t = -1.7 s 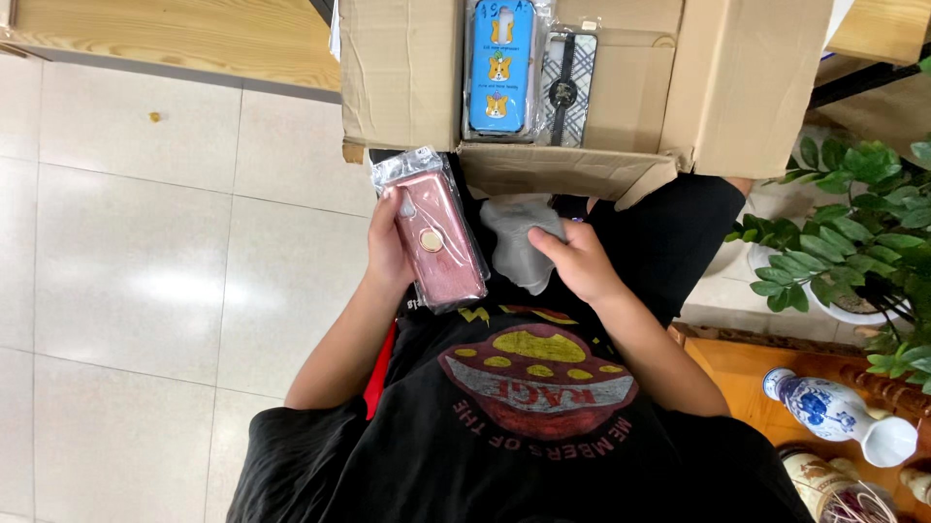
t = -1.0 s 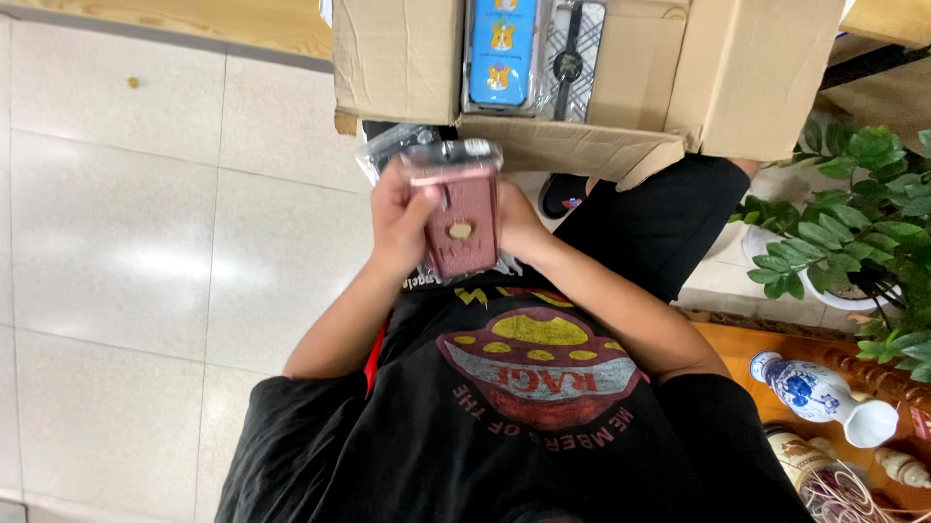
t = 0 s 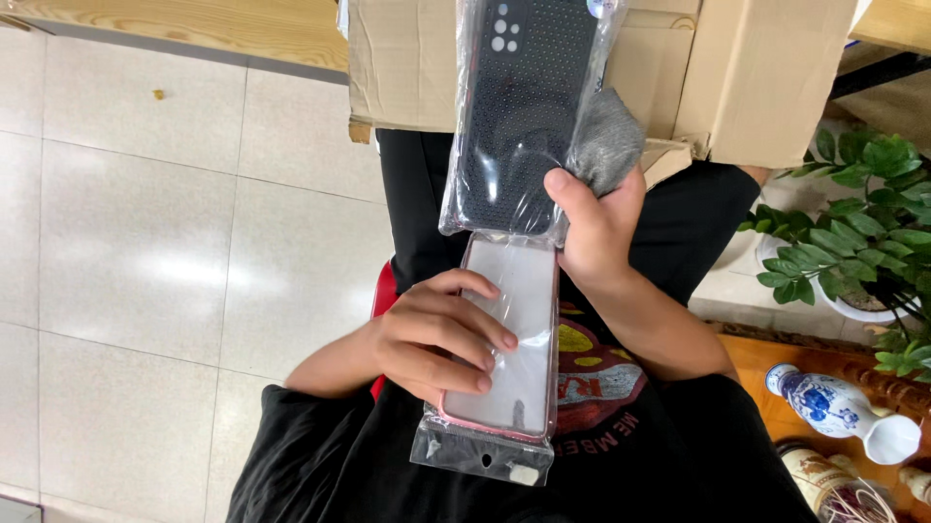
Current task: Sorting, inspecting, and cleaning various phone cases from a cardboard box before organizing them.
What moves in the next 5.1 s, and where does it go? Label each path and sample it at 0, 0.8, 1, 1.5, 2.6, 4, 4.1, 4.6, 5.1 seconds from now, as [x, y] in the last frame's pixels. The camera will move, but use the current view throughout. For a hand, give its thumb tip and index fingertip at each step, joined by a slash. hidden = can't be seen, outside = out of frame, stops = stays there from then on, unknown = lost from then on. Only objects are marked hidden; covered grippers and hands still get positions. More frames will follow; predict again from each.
pink ring-holder phone case in clear bag: [505, 337] [402, 243] [406, 183] [436, 155] [495, 111] [543, 224] [548, 210] [561, 186] [554, 195]
black perforated phone case in clear bag: [521, 116] [446, 172] [444, 183] [438, 211] stops
grey cleaning cloth: [604, 145] [505, 197] [477, 213] [523, 208] [530, 235] [623, 252] [623, 252] [644, 185] [626, 240]
left hand: [467, 395]/[484, 396] [341, 202]/[358, 214] [347, 121]/[357, 147] [392, 94]/[422, 104] [430, 52]/[462, 46] [561, 171]/[571, 180] [560, 169]/[569, 180] [556, 166]/[557, 104] [544, 167]/[538, 92]
right hand: [533, 167]/[571, 142] [477, 216]/[498, 193] [462, 237]/[475, 227] [522, 200]/[542, 221] [508, 196]/[516, 180] [611, 181]/[607, 150] [590, 185]/[593, 160] [618, 144]/[644, 116] [611, 145]/[612, 142]

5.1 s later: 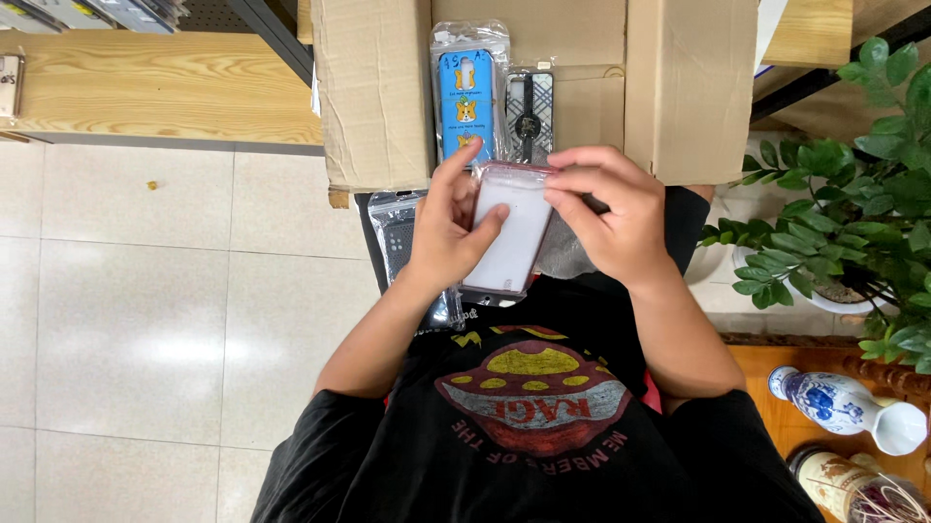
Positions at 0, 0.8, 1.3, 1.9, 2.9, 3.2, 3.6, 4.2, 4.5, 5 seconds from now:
pink ring-holder phone case in clear bag: [509, 232] [500, 241] [507, 230] [503, 247] [478, 191] [510, 248] [521, 245] [473, 182] [493, 163] [521, 282]
grey cleaning cloth: [564, 250] [564, 250] [564, 250] [564, 250] [566, 240] [565, 243] [588, 248] [594, 203] [512, 230] [508, 172]
left hand: [499, 209]/[481, 148] [503, 197]/[468, 159] [505, 200]/[491, 168] [466, 186]/[480, 170] [462, 188]/[471, 164] [501, 213]/[522, 209] [509, 227]/[517, 235] [445, 144]/[473, 146] [436, 146]/[507, 122] [461, 172]/[513, 130]
right hand: [549, 184]/[549, 182] [525, 212]/[518, 195] [522, 198]/[533, 186] [543, 200]/[530, 197] [550, 223]/[556, 189] [557, 235]/[553, 170] [565, 210]/[563, 168] [601, 214]/[610, 196] [488, 290]/[489, 249] [490, 239]/[491, 156]

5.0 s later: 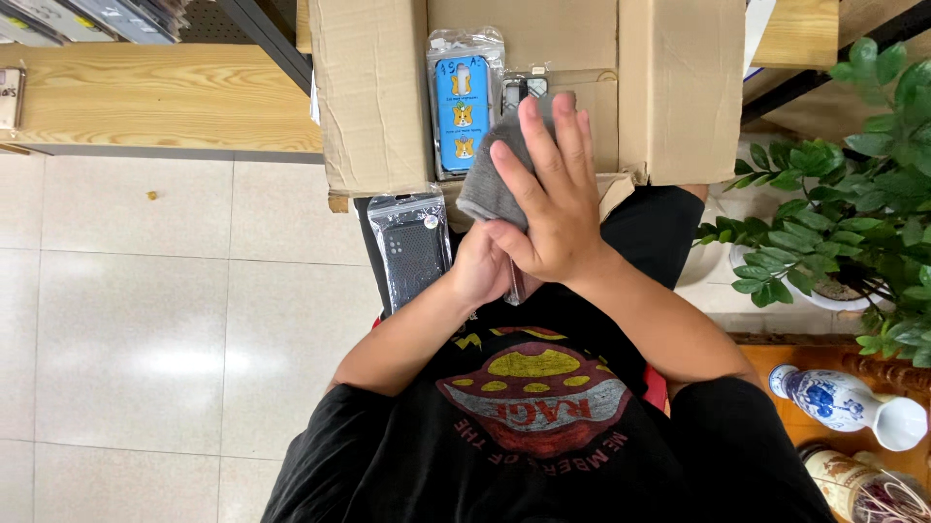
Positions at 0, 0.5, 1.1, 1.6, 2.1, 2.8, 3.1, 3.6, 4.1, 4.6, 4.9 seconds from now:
pink ring-holder phone case in clear bag: [521, 279] [478, 152] [507, 264] [485, 161] [476, 208] [507, 229] [522, 238] [502, 220] [481, 201] [491, 174] [496, 160]
grey cleaning cloth: [506, 167] [502, 227] [521, 135] [509, 220] [619, 199] [529, 193] [563, 195] [521, 185] [556, 189] [555, 201] [510, 227]
left hand: [460, 172]/[510, 131] [445, 141]/[449, 73] [464, 178]/[519, 160] [456, 154]/[482, 101] [468, 182]/[480, 124] [517, 248]/[527, 203] [531, 248]/[530, 175] [518, 252]/[531, 228] [493, 203]/[455, 114] [449, 163]/[487, 138] [439, 156]/[501, 128]
right hand: [489, 236]/[489, 156] [492, 275]/[477, 246] [517, 207]/[507, 146] [490, 281]/[472, 242] [656, 194]/[642, 181] [508, 264]/[481, 208] [572, 187]/[556, 146] [495, 251]/[473, 198] [584, 173]/[559, 155] [588, 196]/[561, 177] [511, 282]/[494, 234]

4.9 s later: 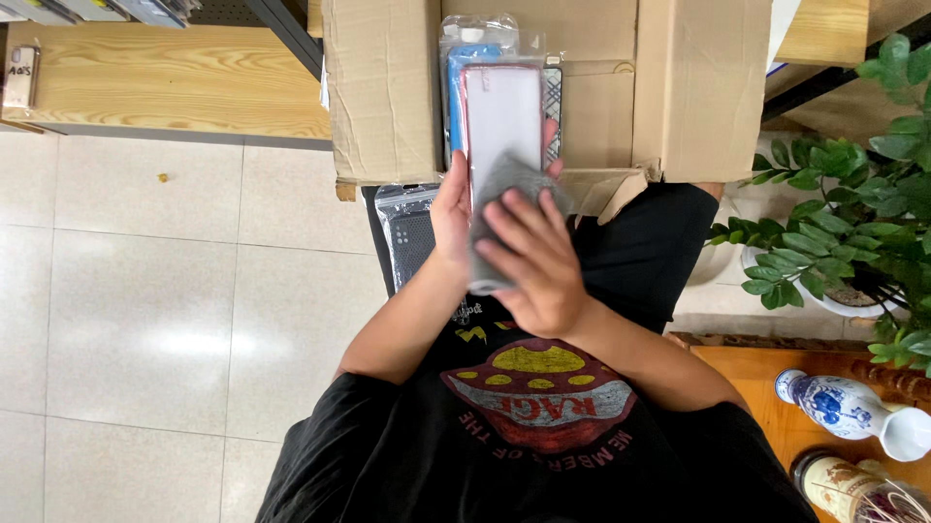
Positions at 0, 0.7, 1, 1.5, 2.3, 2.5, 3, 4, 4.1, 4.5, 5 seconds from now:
pink ring-holder phone case in clear bag: [505, 153] [534, 230] [502, 176] [533, 142] [522, 232] [520, 225] [513, 208] [527, 210] [526, 208] [476, 159] [477, 152]
grey cleaning cloth: [516, 221] [540, 149] [640, 141] [544, 183] [552, 184] [529, 185] [586, 172] [560, 162] [569, 148] [593, 204] [571, 232]
left hand: [447, 146]/[511, 120] [508, 220]/[537, 171] [461, 165]/[506, 123] [485, 192]/[521, 162] [529, 213]/[541, 152] [524, 223]/[540, 187] [507, 203]/[499, 147] [523, 189]/[520, 149] [512, 183]/[510, 146] [397, 128]/[426, 67] [389, 115]/[417, 64]
right hand: [516, 277]/[500, 228] [553, 143]/[536, 100] [662, 155]/[649, 106] [507, 250]/[489, 201] [575, 223]/[561, 157] [505, 231]/[483, 187] [618, 141]/[578, 138] [582, 139]/[575, 93] [604, 136]/[595, 89] [637, 202]/[632, 161] [588, 258]/[595, 218]

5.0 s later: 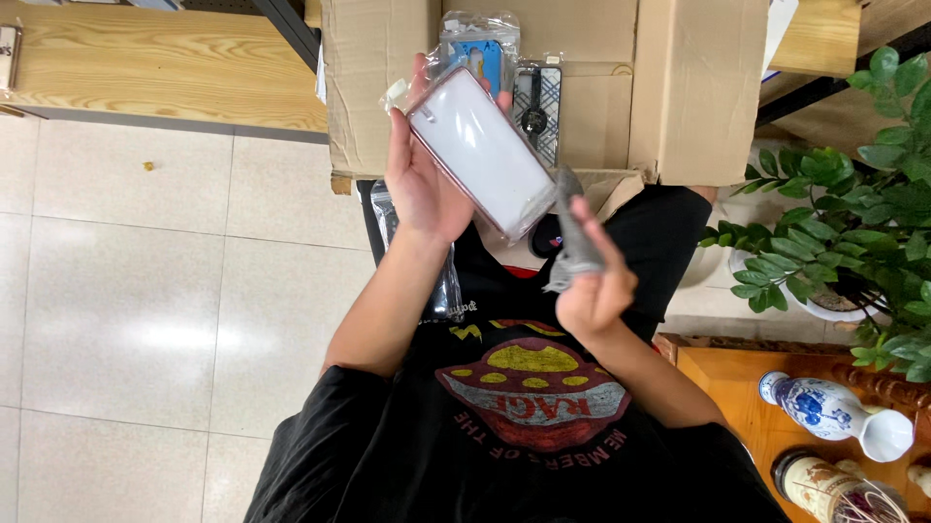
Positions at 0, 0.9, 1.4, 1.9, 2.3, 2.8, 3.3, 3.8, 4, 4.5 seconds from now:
pink ring-holder phone case in clear bag: [482, 153] [536, 231] [525, 66] [547, 82] [544, 43] [555, 110] [540, 114] stops
black perforated phone case in clear bag: [439, 283] [439, 283] [439, 283] [439, 283] [439, 283] [439, 283] [439, 283] [419, 260] [418, 254] [463, 168]
grey cleaning cloth: [573, 235] [579, 218] [540, 245] [533, 246] [533, 243] [533, 241] [533, 239] [530, 244] [531, 245] [603, 219]
left hand: [394, 113]/[423, 61] [542, 200]/[513, 143] [498, 90]/[471, 36] [525, 39]/outside outside [533, 78]/[552, 57] [517, 100]/[541, 48] [416, 266]/[390, 254] [415, 250]/[401, 243] [453, 162]/[464, 143]
right hand: [589, 262]/[597, 223] [598, 186]/[597, 151] [562, 208]/[547, 197] [552, 210]/[537, 204] [552, 208]/[535, 202] [551, 206]/[535, 201] [552, 206]/[536, 200] [545, 208]/[534, 204] [549, 210]/[537, 205] [661, 200]/[614, 177]

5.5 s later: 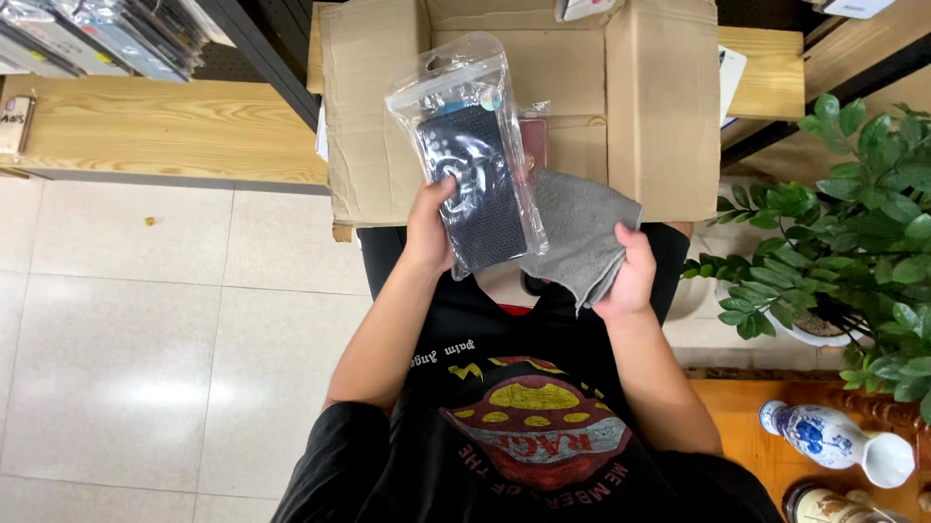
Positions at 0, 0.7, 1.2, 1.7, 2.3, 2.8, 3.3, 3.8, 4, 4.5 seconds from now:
black perforated phone case in clear bag: [474, 186] [455, 194] [471, 204] [462, 200] [458, 195] [481, 183] [519, 311] [495, 223] [486, 192] [518, 308]
grey cleaning cloth: [582, 235] [529, 264] [524, 264] [529, 269] [533, 264] [493, 256] [522, 178] [582, 176] [494, 260] [532, 184]
left hand: [455, 173]/[476, 161] [400, 162]/[471, 139] [451, 229]/[469, 142] [406, 175]/[482, 138] [391, 171]/[476, 138] [420, 178]/[503, 152] [488, 209]/[534, 192] [434, 197]/[505, 177] [431, 184]/[505, 168] [502, 245]/[535, 227]
right hand: [614, 225]/[595, 206] [559, 236]/[543, 232] [555, 238]/[539, 234] [556, 241]/[535, 234] [564, 245]/[542, 234] [500, 339]/[466, 279] [497, 250]/[493, 183] [591, 205]/[577, 166] [493, 320]/[477, 264] [508, 238]/[498, 186]

